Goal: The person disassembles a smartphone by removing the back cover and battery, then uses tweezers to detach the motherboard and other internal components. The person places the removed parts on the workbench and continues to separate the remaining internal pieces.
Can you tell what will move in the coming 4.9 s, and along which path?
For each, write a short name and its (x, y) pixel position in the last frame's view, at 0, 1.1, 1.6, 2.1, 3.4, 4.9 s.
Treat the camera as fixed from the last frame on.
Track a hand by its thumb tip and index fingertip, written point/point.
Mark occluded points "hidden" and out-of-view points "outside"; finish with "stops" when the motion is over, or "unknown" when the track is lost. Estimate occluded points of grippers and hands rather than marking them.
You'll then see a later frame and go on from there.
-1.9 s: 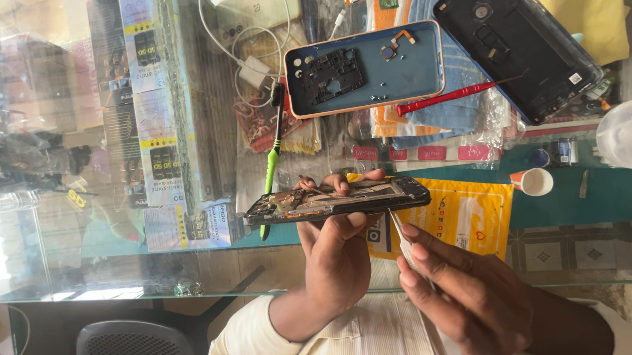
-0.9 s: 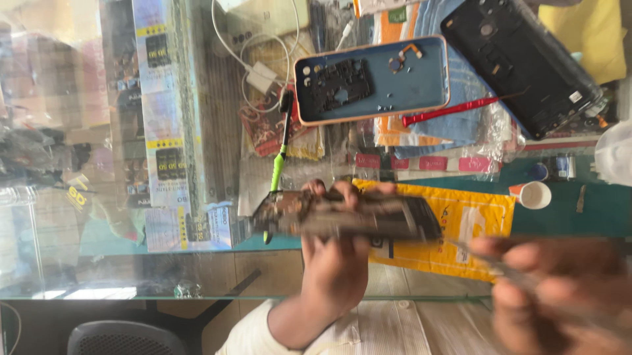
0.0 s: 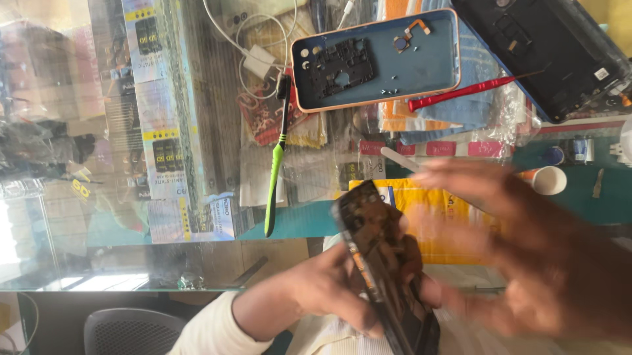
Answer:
black phone midframe: (390, 271) (412, 254) (399, 251) (387, 254) (302, 213) (282, 211)
copper-shielded motherboard: (370, 222) hidden hidden hidden (252, 181) (218, 205)
metal tweezers: (410, 165) (373, 156) (368, 152) (363, 152) (411, 179) (404, 318)
left hand: (375, 337)/(413, 261) (404, 330)/(383, 195) (392, 332)/(382, 197) (373, 313)/(377, 194) (321, 251)/(305, 182) (325, 234)/(268, 184)
right hand: (427, 277)/(412, 211) (421, 286)/(393, 236) (411, 282)/(376, 238) (401, 276)/(363, 232) (448, 225)/(442, 191) (396, 334)/(417, 340)

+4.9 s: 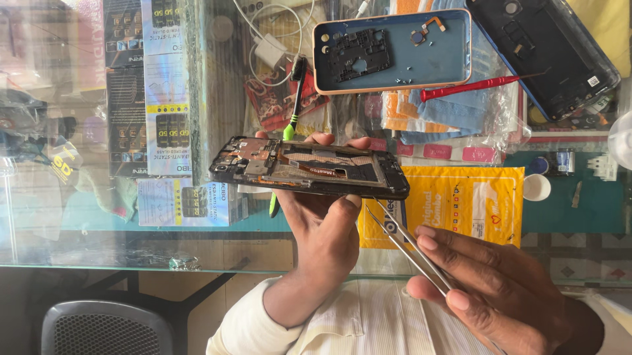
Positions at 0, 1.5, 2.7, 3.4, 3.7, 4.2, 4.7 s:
black phone midframe: (309, 169) (308, 181) (331, 167) (341, 170) (340, 159) (328, 158) (347, 159)
phone display panel with orange flex cable: hidden hidden hidden (344, 193) (344, 175) (339, 177) (347, 178)
copper-shielded motherboard: (247, 156) (239, 181) (265, 163) (270, 160) (281, 140) (266, 143) (283, 141)
metal tweezers: (430, 271) (474, 263) (521, 247) (550, 235) (543, 217) (514, 249) (536, 239)
left hand: (351, 193)/(297, 142) (359, 201)/(251, 153) (381, 188)/(277, 133) (405, 196)/(274, 132) (386, 179)/(295, 120) (380, 176)/(279, 123) (403, 184)/(290, 123)
right hand: (416, 293)/(450, 282) (475, 261)/(429, 233) (440, 212)/(489, 209) (477, 207)/(534, 190) (487, 205)/(538, 186) (512, 261)/(473, 230) (478, 223)/(496, 197)

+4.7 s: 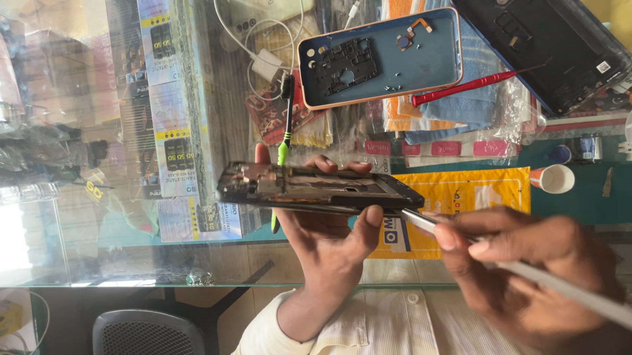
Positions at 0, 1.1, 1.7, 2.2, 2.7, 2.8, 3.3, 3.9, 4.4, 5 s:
black phone midframe: (320, 188) (334, 204) (362, 193) (357, 195) (345, 201) (354, 199) (342, 198) (399, 191) (440, 168) (439, 119)
phone display panel with orange flex cable: (321, 208) (345, 230) (353, 217) (342, 212) (342, 219) (350, 224) (331, 215) (388, 203) (415, 180) (378, 178)
copper-shielded motherboard: (255, 178) (263, 205) (302, 181) (302, 176) (294, 173) (292, 173) (285, 170) hidden hidden hidden
metal tweezers: (513, 264) (444, 270) (502, 255) (465, 271) (463, 255) (483, 244) (503, 275) (514, 184) (530, 188) (523, 125)
left hand: (374, 212)/(265, 156) (396, 224)/(264, 163) (415, 230)/(317, 162) (413, 243)/(319, 156) (419, 262)/(325, 168) (427, 260)/(349, 178) (378, 241)/(303, 145) (438, 247)/(356, 125) (469, 228)/(409, 134) (394, 224)/(386, 179)
right hand: (455, 247)/(472, 220) (481, 289)/(437, 265) (469, 229)/(448, 208) (465, 268)/(429, 235) (462, 255)/(470, 240) (454, 254)/(485, 247) (540, 305)/(554, 264) (476, 266)/(461, 186) (498, 226)/(482, 189) (509, 156)/(489, 153)

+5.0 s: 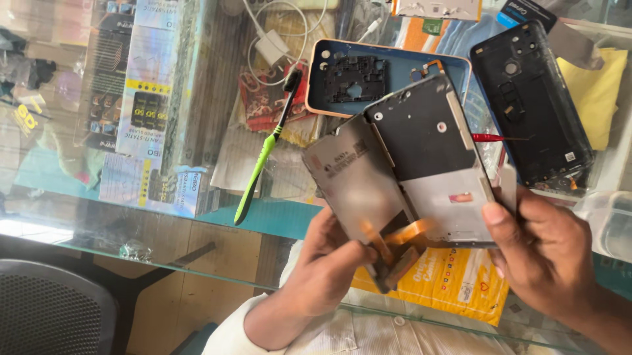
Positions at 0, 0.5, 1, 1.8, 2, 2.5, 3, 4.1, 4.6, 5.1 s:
black phone midframe: (434, 163) (429, 170) (427, 202) (436, 197) (462, 247) (460, 254) (501, 220) (343, 234) (321, 212) (360, 196)
phone display panel with orange flex cable: (363, 202) (346, 201) (358, 215) (357, 212) (368, 249) (376, 251) (189, 180) (210, 117) stops
metal tweezers: (508, 192) (492, 201) (478, 236) (492, 229) (510, 217) (518, 214) (574, 193) (450, 170) (476, 181) (476, 181)
yellow padded packet: (439, 283) (439, 283) (439, 283) (439, 283) (439, 283) (439, 283) (439, 283) (439, 283) (434, 260) (444, 208)
left hand: (367, 251)/(370, 206) (340, 231)/(348, 216) (333, 186)/(366, 186) (343, 190)/(369, 190) (371, 211)/(377, 198) (367, 190)/(385, 197) (125, 151)/(140, 153) (329, 253)/(327, 183) (309, 232)/(299, 168) (348, 226)/(329, 161)
right hand: (488, 217)/(469, 208) (487, 211)/(462, 218) (476, 230)/(439, 224) (490, 239)/(458, 227) (489, 231)/(472, 220) (492, 226)/(473, 214) (530, 209)/(517, 208) (448, 206)/(450, 172) (416, 314)/(409, 261) (447, 285)/(424, 238)

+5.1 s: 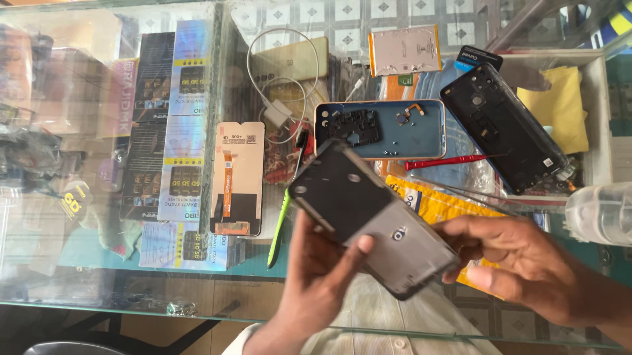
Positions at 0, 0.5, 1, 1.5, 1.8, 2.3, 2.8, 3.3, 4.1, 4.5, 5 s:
black phone midframe: (373, 219) (444, 227) (419, 232) (392, 233) (384, 232) (384, 231) (409, 242) (420, 241) (415, 240) (408, 243) (404, 241)
copper-shielded motherboard: hidden (398, 209) (380, 211) (358, 211) (353, 210) (353, 209) (379, 209) (388, 209) (383, 209) (375, 207) (373, 208)
yellow padded packet: (446, 222) (445, 232) (419, 241) (411, 249) (422, 259) stops
left hand: (369, 243)/(345, 196) (390, 273)/(361, 223) (382, 258)/(356, 202) (352, 250)/(324, 193) (346, 246)/(321, 194) (345, 244)/(323, 194) (378, 236)/(359, 192) (387, 241)/(367, 194) (381, 235)/(367, 192) (376, 244)/(369, 211) (372, 247)/(364, 216)
right hand: (459, 280)/(433, 247) (503, 284)/(490, 253) (448, 290)/(463, 232) (390, 233)/(387, 213) (391, 229)/(380, 212) (400, 227)/(378, 209) (429, 241)/(400, 219) (430, 244)/(406, 223) (406, 212)/(407, 200) (397, 207)/(406, 195) (403, 203)/(410, 188)

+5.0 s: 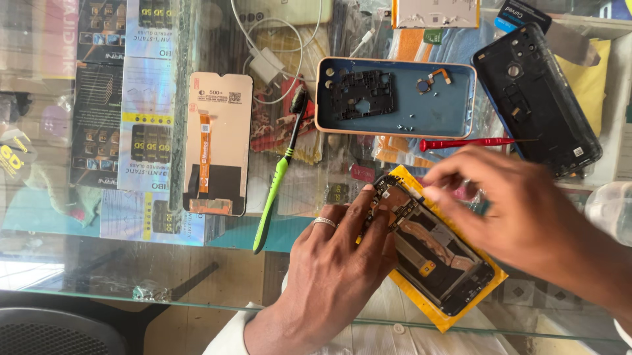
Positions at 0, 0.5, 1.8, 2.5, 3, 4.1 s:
black phone midframe: (430, 247) (430, 247) (444, 251) (452, 259) (450, 272) (446, 285)
copper-shielded motherboard: (393, 202) (399, 200) (411, 202) (416, 208) (420, 217) (422, 221)
metal tweezers: hidden (479, 173) (473, 116) (522, 110) (451, 149) hidden
left hand: (387, 249)/(382, 211) (396, 247)/(396, 206) (398, 250)/(412, 229) (410, 246)/(403, 215) (415, 250)/(402, 206) (430, 282)/(342, 210)
right hand: (431, 198)/(441, 180) (504, 204)/(492, 170) (453, 150)/(465, 97) (485, 150)/(504, 90) (478, 199)/(480, 151) (470, 226)/(452, 191)

